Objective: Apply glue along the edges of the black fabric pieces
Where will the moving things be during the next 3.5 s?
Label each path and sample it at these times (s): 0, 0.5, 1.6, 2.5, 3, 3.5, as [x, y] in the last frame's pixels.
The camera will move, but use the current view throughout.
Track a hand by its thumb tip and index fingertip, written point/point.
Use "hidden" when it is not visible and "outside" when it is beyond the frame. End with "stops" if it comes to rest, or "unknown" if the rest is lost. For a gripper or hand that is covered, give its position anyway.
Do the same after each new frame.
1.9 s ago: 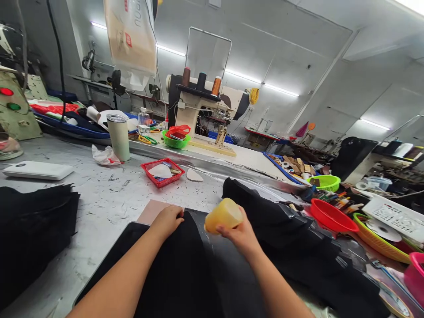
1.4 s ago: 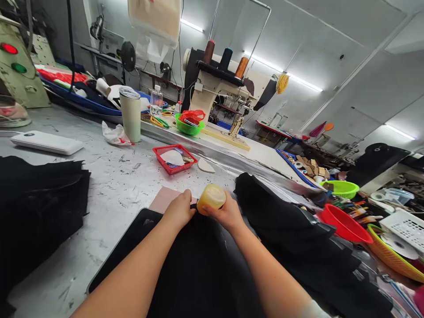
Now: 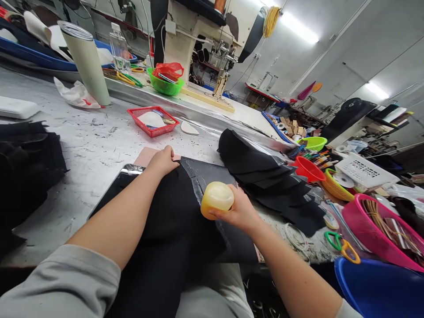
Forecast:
yellow glue bottle: [217, 200] [234, 230] [187, 154] [279, 238] [291, 238] [291, 238]
black fabric piece: [169, 238] [169, 231] [172, 208] [169, 224] [226, 255] [223, 159]
left hand: [176, 165]/[173, 158] [178, 164]/[173, 157] [172, 165]/[167, 159] [182, 176]/[183, 173] [237, 179]/[188, 164] [243, 56]/[249, 63]
right hand: [210, 210]/[216, 193] [227, 245]/[231, 219] [182, 162]/[190, 151] [269, 222]/[278, 227] unknown

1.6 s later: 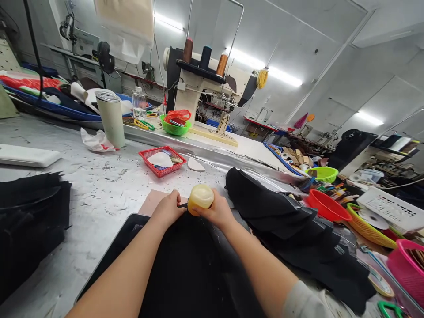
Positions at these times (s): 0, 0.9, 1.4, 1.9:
yellow glue bottle: [200, 200] outside outside outside
black fabric piece: [182, 269] [179, 298] hidden [248, 226]
left hand: [183, 209]/[179, 203] [194, 225]/[195, 222] outside/[221, 269] [257, 122]/[263, 125]
right hand: [194, 208]/[202, 194] [307, 294]/[320, 300] unknown

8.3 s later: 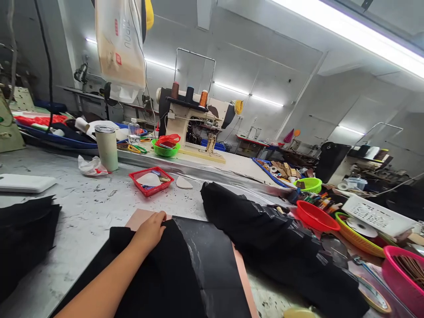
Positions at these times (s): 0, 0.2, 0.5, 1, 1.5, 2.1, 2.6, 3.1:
yellow glue bottle: hidden [259, 278] [191, 216] [176, 211] [188, 223] [207, 258] [227, 302] outside
black fabric piece: [162, 274] [164, 274] [167, 279] [164, 281] [165, 296] outside outside outside
left hand: [161, 225]/[166, 223] [161, 225]/[163, 225] [162, 227]/[162, 225] [163, 230]/[163, 226] [164, 229]/[164, 224] [169, 225]/[167, 221] stops

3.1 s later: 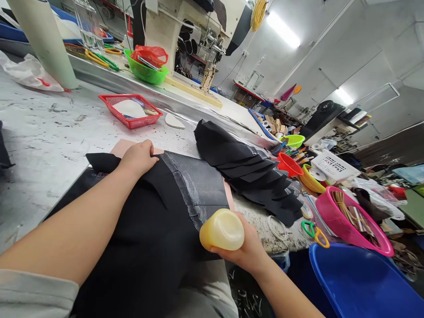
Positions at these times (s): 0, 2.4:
black fabric piece: [149, 234] [199, 129]
right hand: [212, 247]/[219, 214] [225, 144]/[231, 124]

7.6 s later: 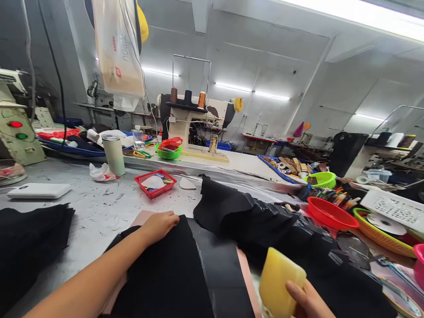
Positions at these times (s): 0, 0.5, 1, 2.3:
yellow glue bottle: [280, 283] [197, 223] [187, 210] [221, 286]
black fabric piece: [166, 274] [173, 270] [172, 271] outside
right hand: [276, 266]/[263, 265] [187, 232]/[198, 218] [178, 218]/[189, 208] [209, 310]/[217, 272]

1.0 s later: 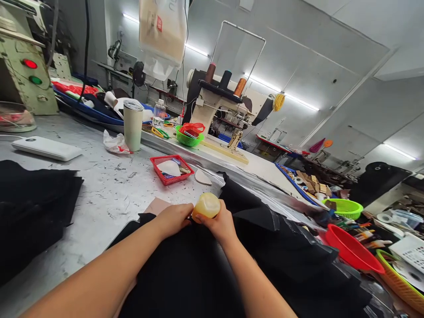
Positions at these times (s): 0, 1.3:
yellow glue bottle: [206, 208] [248, 317]
black fabric piece: [182, 274] outside
right hand: [198, 216]/[210, 206] outside/[247, 299]

